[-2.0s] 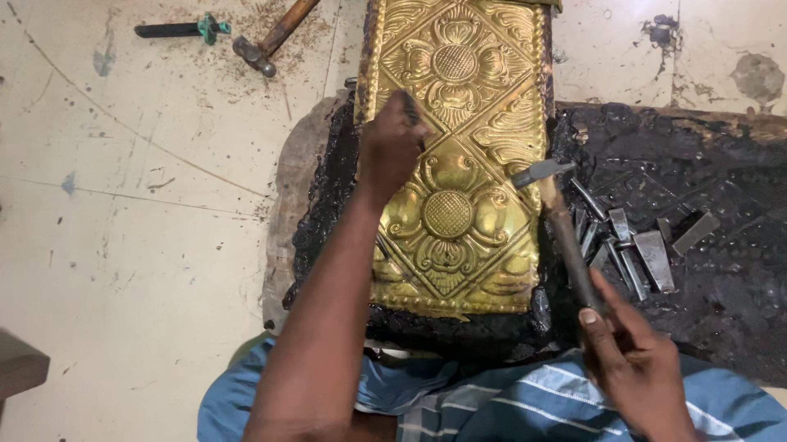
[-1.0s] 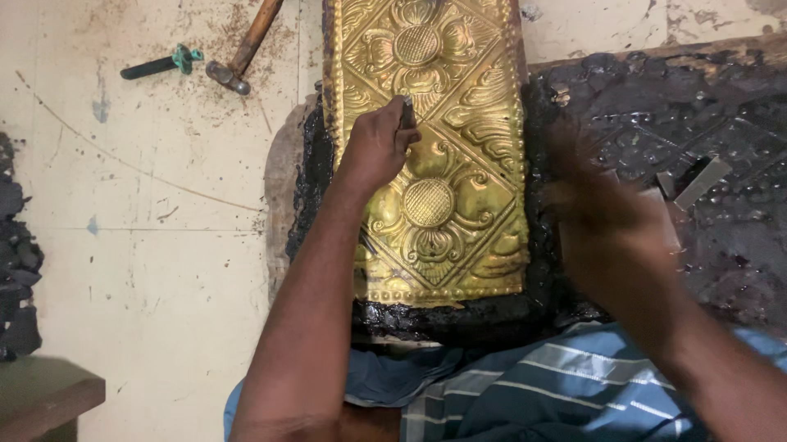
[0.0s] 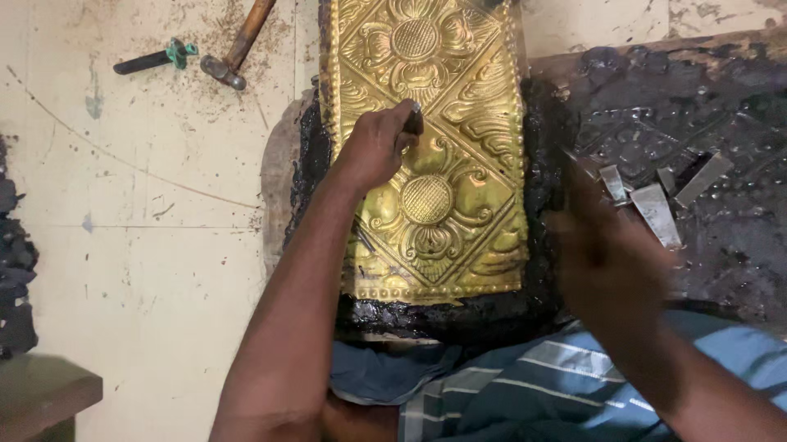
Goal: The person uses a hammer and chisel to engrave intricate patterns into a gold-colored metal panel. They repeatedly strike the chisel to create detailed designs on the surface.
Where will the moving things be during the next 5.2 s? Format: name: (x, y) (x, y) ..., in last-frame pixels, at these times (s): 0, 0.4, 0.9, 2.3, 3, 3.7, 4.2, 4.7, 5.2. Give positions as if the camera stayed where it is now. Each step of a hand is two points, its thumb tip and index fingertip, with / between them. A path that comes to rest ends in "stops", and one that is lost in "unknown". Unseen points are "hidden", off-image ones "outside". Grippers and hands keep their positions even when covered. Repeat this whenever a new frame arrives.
dark-handled chasing hammer: (559, 135) (487, 166) (482, 172) (535, 113) (540, 126) (490, 168) (568, 292) (573, 360) (562, 379)
slim dark steel chisel: (414, 119) (416, 123) (416, 127) (406, 107) (418, 116) (415, 127) (326, 158) (444, 226) (586, 263)
left hand: (405, 129)/(415, 123) (406, 119)/(422, 122) (405, 120)/(419, 125) (409, 121)/(405, 115) (411, 128)/(414, 124) (416, 133)/(417, 139) (351, 161)/(349, 164) (467, 234)/(455, 225) (487, 277)/(478, 271)
right hand: (568, 207)/(584, 160) (526, 244)/(527, 200) (516, 251)/(520, 210) (570, 211)/(569, 160) (562, 222)/(580, 172) (528, 247)/(533, 204) (602, 354)/(598, 313) (617, 407)/(605, 363) (618, 254)/(614, 259)

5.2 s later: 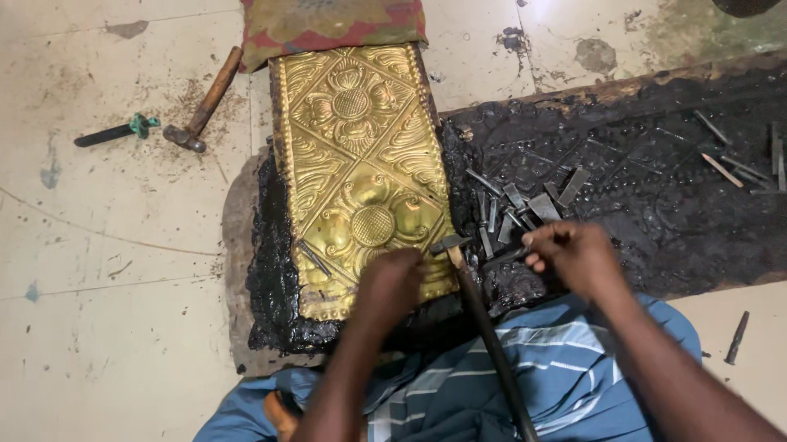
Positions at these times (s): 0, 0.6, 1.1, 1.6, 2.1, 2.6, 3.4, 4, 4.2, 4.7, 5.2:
dark-handled chasing hammer: (486, 329) (486, 329) (486, 329) (490, 304) (512, 245) (505, 126) (610, 157) (502, 152) (479, 151) (454, 168) (509, 116)
slim dark steel chisel: (507, 257) (526, 236) stops
round-headed steel punch: hidden (536, 194) (419, 271) (370, 248) (386, 169) (384, 159) (381, 157) (381, 159) (378, 157) (381, 161) (383, 163)
left hand: (429, 270)/(421, 267) (401, 282)/(405, 279) (407, 257)/(420, 242) (374, 252)/(366, 227) (388, 171)/(385, 150) (378, 166)/(380, 139) (376, 170)/(372, 139) (380, 166)/(369, 132) (376, 165)/(364, 130) (378, 167)/(369, 128) (375, 176)/(378, 134)
right hand: (526, 242)/(525, 248) (530, 203)/(538, 190) (449, 300)/(443, 288) (485, 322)/(498, 275) (527, 297)/(530, 260) (535, 192)/(537, 146) (545, 164)/(554, 120) (505, 188)/(503, 139) (520, 206)/(515, 166) (500, 204)/(499, 169) (515, 170)/(521, 135)

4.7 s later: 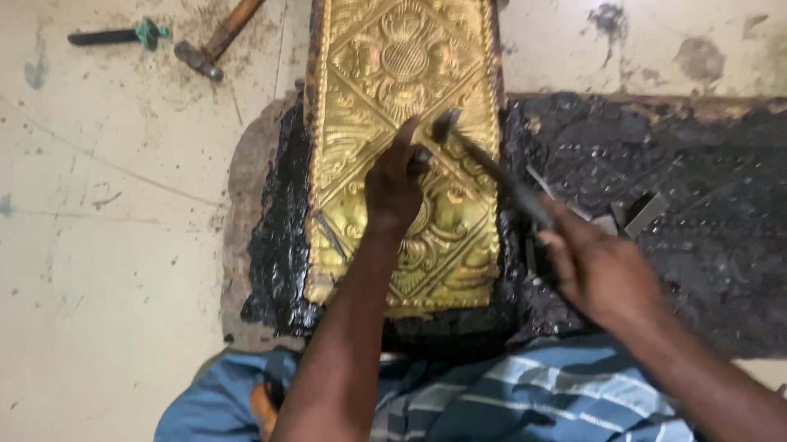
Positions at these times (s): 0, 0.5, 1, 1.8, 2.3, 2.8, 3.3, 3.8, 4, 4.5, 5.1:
dark-handled chasing hammer: (507, 184) (599, 143) (581, 176) (563, 191) (508, 190) (556, 160) (655, 186) (595, 224) (582, 218) (530, 219) (727, 249)
round-headed steel punch: (419, 157) (421, 160) (415, 149) (418, 146) (423, 156) (428, 158) (425, 163) (422, 152) (440, 162) (443, 173) (441, 183)
left hand: (413, 161)/(414, 117) (408, 171)/(423, 125) (423, 153)/(423, 127) (414, 154)/(407, 106) (419, 156)/(422, 113) (411, 162)/(427, 122) (418, 169)/(430, 133) (423, 154)/(431, 136) (437, 166)/(453, 140) (440, 174)/(452, 137) (433, 186)/(453, 151)
right hand: (556, 241)/(562, 198) (595, 214)/(609, 171) (592, 244)/(604, 200) (569, 240)/(586, 196) (550, 248)/(558, 203) (568, 225)/(585, 177) (615, 256)/(642, 222) (610, 285)/(627, 251) (604, 284)/(617, 247) (562, 277)/(576, 231) (620, 275)/(642, 239)

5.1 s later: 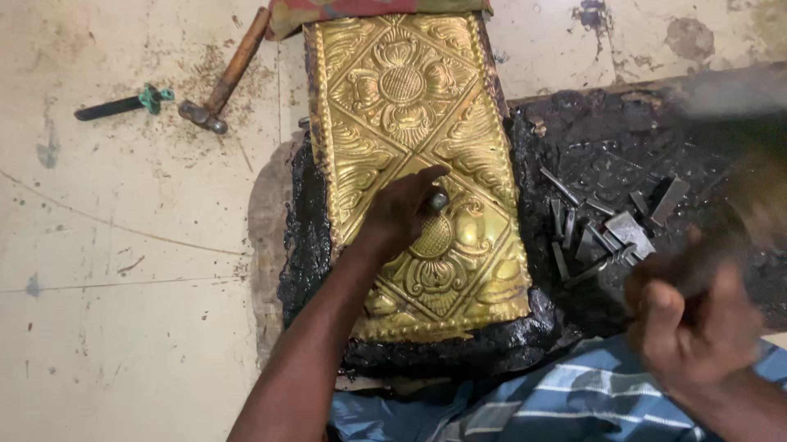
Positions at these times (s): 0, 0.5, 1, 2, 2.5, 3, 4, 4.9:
dark-handled chasing hammer: (726, 227) (533, 229) (512, 252) hidden hidden hidden hidden (573, 308)
round-headed steel punch: (438, 201) (440, 208) (436, 213) hidden hidden hidden (214, 262) (442, 169)
left hand: (430, 205)/(444, 170) (432, 203)/(448, 165) (438, 214)/(444, 174) (341, 334)/(335, 316) (480, 265)/(484, 249) (504, 258)/(515, 250) (205, 250)/(206, 216) (441, 178)/(451, 159)
right hand: (626, 267)/(641, 229) (573, 281)/(576, 244) (560, 291)/(563, 254) (633, 329)/(652, 285) (457, 441)/(447, 397) (627, 241)/(638, 215) outside (534, 369)/(563, 354)

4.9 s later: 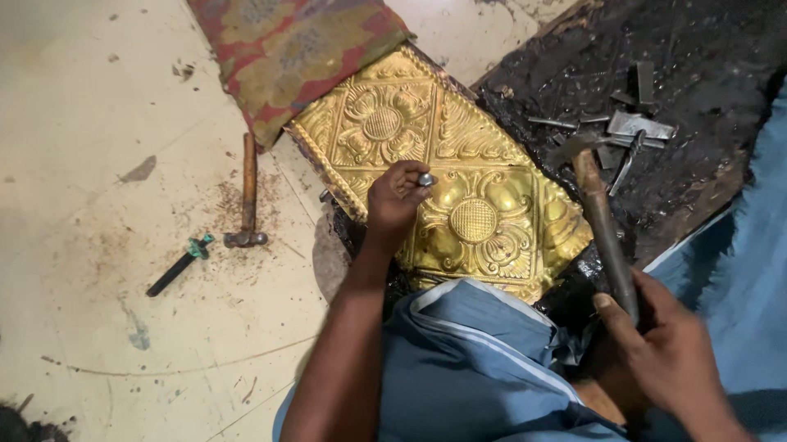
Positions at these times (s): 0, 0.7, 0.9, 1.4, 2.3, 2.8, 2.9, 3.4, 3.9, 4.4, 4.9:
dark-handled chasing hammer: (603, 233) (502, 227) (696, 226) (653, 164) (590, 196) (752, 293) (544, 237) (566, 218) (708, 215) (536, 231) (606, 228)
round-headed steel punch: (424, 180) (440, 177) (441, 178) (442, 180) (448, 190) (453, 191) (454, 188) (454, 193) (457, 198) (462, 192) (464, 190)
left hand: (428, 188)/(426, 168) (444, 178)/(445, 157) (438, 185)/(446, 160) (436, 184)/(442, 156) (451, 189)/(448, 162) (443, 194)/(449, 159) (442, 192)/(447, 154) (446, 187)/(448, 149) (447, 196)/(451, 166) (460, 190)/(464, 158) (451, 200)/(458, 170)
right hand: (601, 305)/(620, 278) (528, 287)/(532, 237) (600, 268)/(617, 227) (616, 291)/(630, 255) (610, 288)/(610, 266) (656, 279)/(671, 242) (583, 277)/(594, 243) (585, 273)/(598, 239) (632, 279)/(653, 253) (581, 282)/(590, 249) (584, 292)/(596, 258)

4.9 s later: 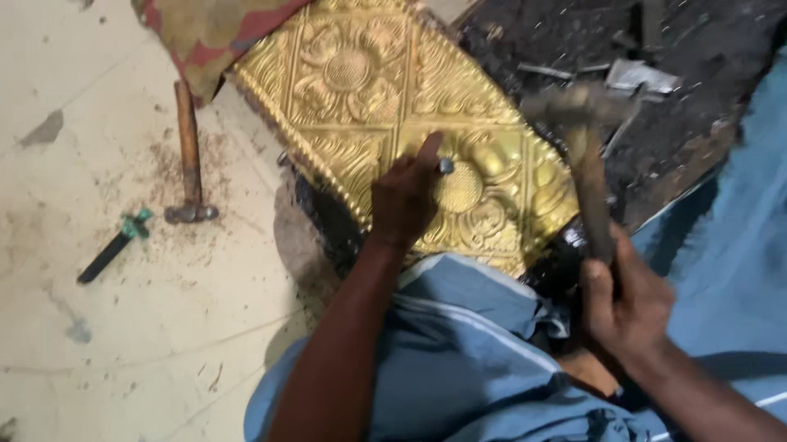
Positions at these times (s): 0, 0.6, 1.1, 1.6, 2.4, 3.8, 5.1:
dark-handled chasing hammer: (593, 196) (583, 209) (594, 202) (596, 103) (560, 98) (597, 145) (617, 132)
round-headed steel punch: (444, 166) (352, 148) (421, 103) (438, 96) (440, 98) (451, 107) (426, 75)
left hand: (430, 177)/(437, 144) (365, 145)/(351, 129) (435, 110)/(420, 88) (451, 105)/(440, 84) (441, 106)/(437, 69) (453, 106)/(455, 70) (427, 86)/(441, 73)
right hand: (572, 264)/(583, 228) (592, 272)/(610, 234) (599, 266)/(613, 239) (628, 186)/(628, 144) (596, 168)/(603, 137) (571, 226)/(576, 180) (600, 224)/(618, 191)

